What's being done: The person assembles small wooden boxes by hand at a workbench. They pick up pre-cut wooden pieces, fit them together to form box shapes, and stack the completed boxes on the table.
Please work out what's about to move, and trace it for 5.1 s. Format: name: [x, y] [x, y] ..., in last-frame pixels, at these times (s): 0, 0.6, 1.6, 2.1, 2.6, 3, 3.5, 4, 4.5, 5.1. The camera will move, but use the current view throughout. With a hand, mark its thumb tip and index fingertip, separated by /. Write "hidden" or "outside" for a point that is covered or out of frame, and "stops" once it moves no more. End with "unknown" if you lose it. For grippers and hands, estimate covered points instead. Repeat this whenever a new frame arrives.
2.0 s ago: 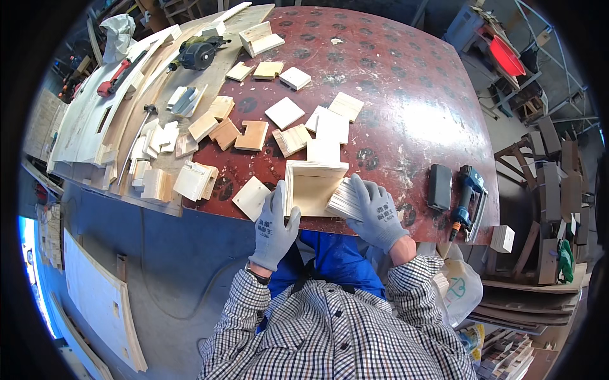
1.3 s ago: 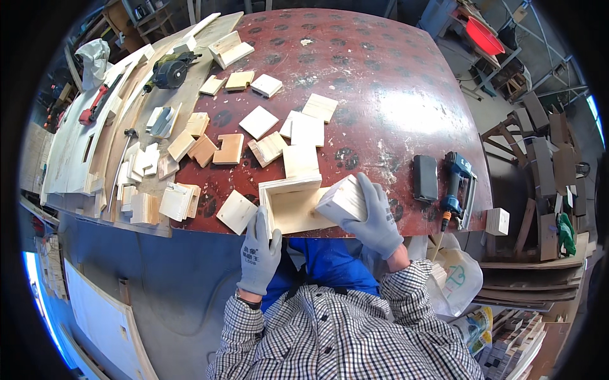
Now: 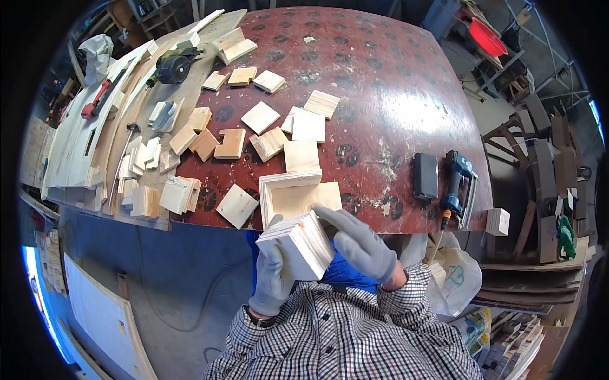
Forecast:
stack of plywood squares: [297, 247] [246, 286] [254, 270] [246, 276] [248, 278] [256, 279] [260, 276] [261, 273] [256, 277] [241, 279]
pale plywood square: [308, 125] [316, 122] [313, 233] [296, 245] [294, 248] [318, 240] [346, 228] [348, 225] [351, 223] [359, 136]
left hand: [270, 253]/[276, 217] [205, 270]/[251, 228] [207, 258]/[257, 226] [199, 267]/[244, 225] [209, 261]/[248, 225] [216, 265]/[254, 227] [222, 269]/[256, 227] [224, 268]/[257, 228] [220, 268]/[256, 229] [213, 262]/[247, 227]
right hand: [337, 238]/[326, 205] [318, 126]/[334, 123] [336, 239]/[343, 223] [331, 248]/[324, 233] [315, 256]/[324, 235] [334, 241]/[342, 215] [372, 223]/[373, 191] [374, 223]/[374, 192] [376, 220]/[376, 193] [370, 135]/[372, 127]

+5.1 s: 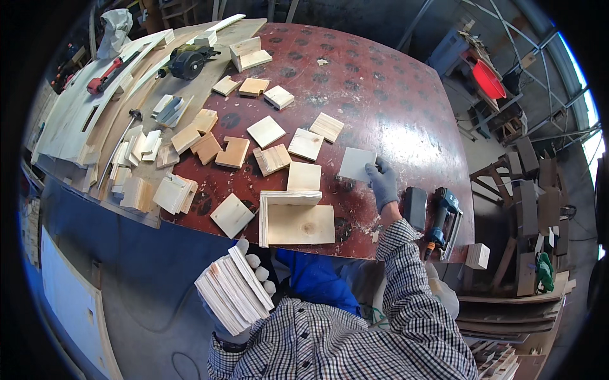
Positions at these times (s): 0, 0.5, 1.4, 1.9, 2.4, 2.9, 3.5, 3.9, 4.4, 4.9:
stack of plywood squares: [234, 290] [217, 286] [217, 294] [217, 299] [221, 298] [212, 303] [215, 298] [211, 305] [212, 297] [211, 303]
pale plywood square: [305, 144] [302, 140] [308, 158] [321, 151] [357, 162] [352, 158] [357, 167] [327, 130] [319, 137] [322, 148]
cream plywood square: [304, 177] [304, 177] [304, 177] [320, 159] [356, 170] [351, 165] hidden hidden hidden hidden
left hand: [207, 270]/[245, 240] [189, 268]/[226, 239] unknown
right hand: [367, 165]/[369, 158] [302, 156]/[306, 138] [310, 171]/[309, 138] [328, 156]/[330, 143] [357, 160]/[363, 149] [353, 163]/[351, 142] [353, 166]/[355, 152] [327, 124]/[332, 119] [323, 140]/[328, 122] [325, 152]/[327, 128]

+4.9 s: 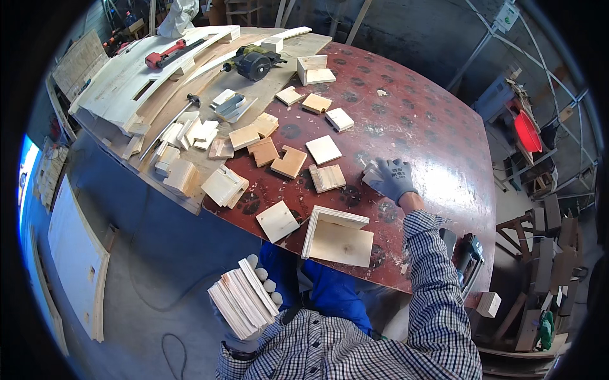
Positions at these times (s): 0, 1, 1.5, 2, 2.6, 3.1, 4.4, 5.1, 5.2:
stack of plywood squares: [243, 298] [234, 298] [238, 296] [239, 306] [229, 299] [230, 304] [240, 303] [238, 312] [240, 310]
white plywood square: [324, 149] [321, 149] [393, 191] [398, 195] [387, 193] [389, 184] hidden [401, 187] [401, 187]
plywood square with dark spots: [277, 221] [277, 221] [277, 221] [277, 221] [277, 221] [277, 221] [277, 221] [266, 213] [254, 205]
left hand: [216, 282]/[254, 257] [205, 288]/[243, 258] [216, 283]/[252, 259] [217, 290]/[251, 266] [211, 285]/[244, 261] [214, 288]/[246, 265] [216, 290]/[255, 266] [206, 303]/[244, 271] [207, 302]/[244, 271]
right hand: [374, 181]/[379, 159] [318, 146]/[328, 135] [389, 197]/[390, 166] [393, 195]/[399, 171] [379, 195]/[391, 171] [374, 190]/[392, 172] [349, 204]/[356, 176] [269, 235]/[269, 227] [258, 225]/[262, 217]

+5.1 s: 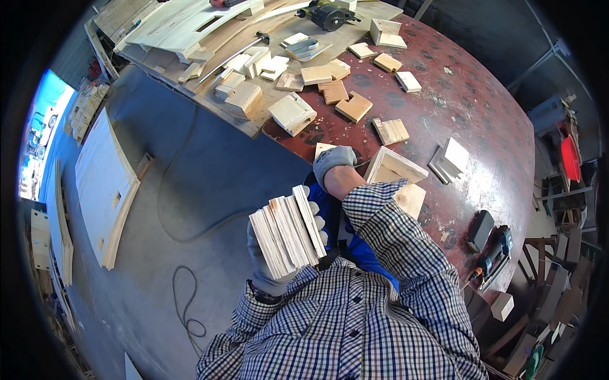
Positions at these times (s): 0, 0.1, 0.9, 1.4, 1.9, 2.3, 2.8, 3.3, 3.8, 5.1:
stack of plywood squares: [287, 233] [290, 232] [318, 213] [339, 219] [336, 226] [332, 228] stops
plywood square with dark spots: [324, 152] [318, 138] [390, 209] [430, 208] [418, 245] [421, 242] [411, 248] [419, 244] [422, 242] [424, 240]
left hand: [255, 217]/[304, 190] [256, 216]/[305, 190] [318, 210]/[338, 187] [303, 185]/[360, 182] [302, 195]/[346, 188] [304, 202]/[340, 193] [298, 201]/[340, 195] [300, 200]/[341, 193] [298, 199]/[336, 191] [292, 199]/[338, 189]
right hand: [324, 173]/[325, 166] [320, 157]/[324, 151] [389, 238]/[409, 211] [438, 239]/[446, 215] [434, 253]/[438, 234] [435, 249]/[441, 232] [424, 262]/[433, 238] [434, 251]/[437, 236] [435, 248]/[443, 232] [439, 245]/[445, 229]

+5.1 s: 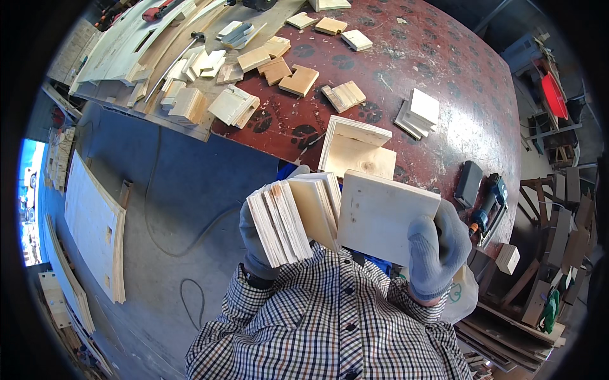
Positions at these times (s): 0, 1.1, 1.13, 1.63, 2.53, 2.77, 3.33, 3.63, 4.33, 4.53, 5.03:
stack of plywood squares: [289, 219] [289, 221] [289, 220] [287, 222] [271, 220] [271, 221] [280, 221] [284, 224] [310, 228] stops
plywood square with dark spots: [388, 217] [396, 213] [399, 209] [403, 191] [373, 199] [373, 197] [377, 228] [342, 232] hidden hidden hidden
left hand: [244, 197]/[291, 173] [259, 202]/[284, 180] [263, 203]/[284, 180] [271, 204]/[283, 181] [257, 195]/[287, 175] [259, 197]/[288, 177] [248, 198]/[283, 179] [261, 203]/[290, 189] [268, 206]/[302, 199] [274, 214]/[301, 199] [269, 204]/[310, 192]
right hand: [405, 222]/[412, 200] [422, 227]/[424, 202] [425, 226]/[426, 200] [428, 215]/[440, 172] [401, 221]/[410, 187] [405, 219]/[415, 187] [397, 246]/[417, 204] [355, 232]/[356, 197] [321, 312]/[330, 181] [327, 309]/[341, 176] [323, 260]/[320, 185]

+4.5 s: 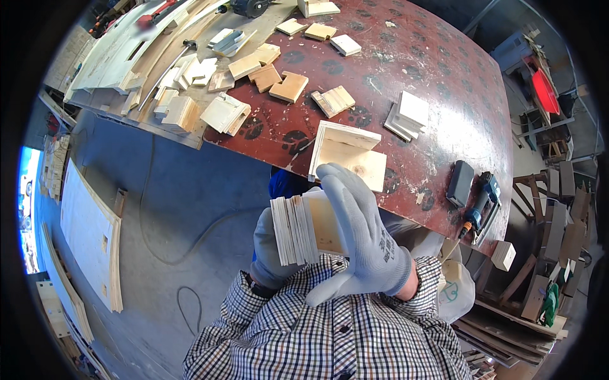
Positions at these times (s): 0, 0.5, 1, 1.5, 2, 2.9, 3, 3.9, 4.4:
stack of plywood squares: [304, 228] [302, 230] [294, 229] [297, 223] [292, 231] [294, 226] [289, 223] [325, 206] [343, 161]
white-faced plywood square: hidden hidden [320, 237] [414, 214] [340, 230] [396, 214] [407, 186] [428, 160] [428, 160]
left hand: [266, 219]/[292, 203] [262, 209]/[302, 196] [263, 207]/[292, 199] [262, 214]/[283, 190] [255, 213]/[290, 199] [250, 206]/[306, 187] [251, 204]/[298, 185] [321, 203]/[309, 170] [319, 187]/[304, 137]
right hand: [320, 310]/[329, 179] [316, 263]/[310, 189] [316, 276]/[314, 191] [466, 214]/[450, 145] [338, 298]/[365, 172] [391, 280]/[437, 158] [395, 214]/[445, 151] [331, 222]/[360, 184] [350, 161]/[359, 150]

